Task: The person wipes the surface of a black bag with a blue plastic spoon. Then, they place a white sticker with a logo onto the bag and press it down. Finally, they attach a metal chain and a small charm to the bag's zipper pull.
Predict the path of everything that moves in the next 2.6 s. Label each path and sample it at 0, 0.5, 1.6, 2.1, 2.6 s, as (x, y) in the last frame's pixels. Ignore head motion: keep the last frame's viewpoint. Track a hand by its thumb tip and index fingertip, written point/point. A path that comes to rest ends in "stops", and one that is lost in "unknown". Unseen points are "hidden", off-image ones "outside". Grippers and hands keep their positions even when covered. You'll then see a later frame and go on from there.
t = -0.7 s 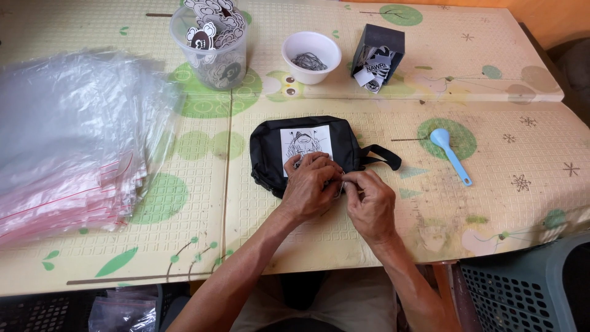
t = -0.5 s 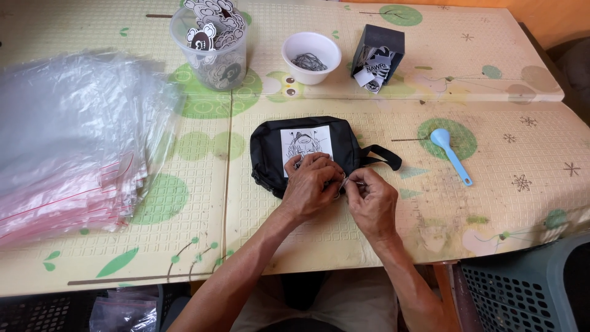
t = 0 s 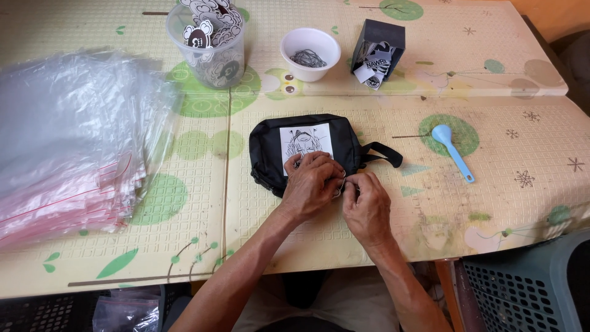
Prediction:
left hand: (340, 182)/(341, 180) (338, 181)/(341, 169) (331, 178)/(333, 172) (335, 181)/(339, 175) (317, 170)/(329, 176)
right hand: (350, 183)/(347, 182) (351, 176)/(343, 181) (353, 179)/(348, 181) (355, 186)/(349, 185) (363, 197)/(353, 196)

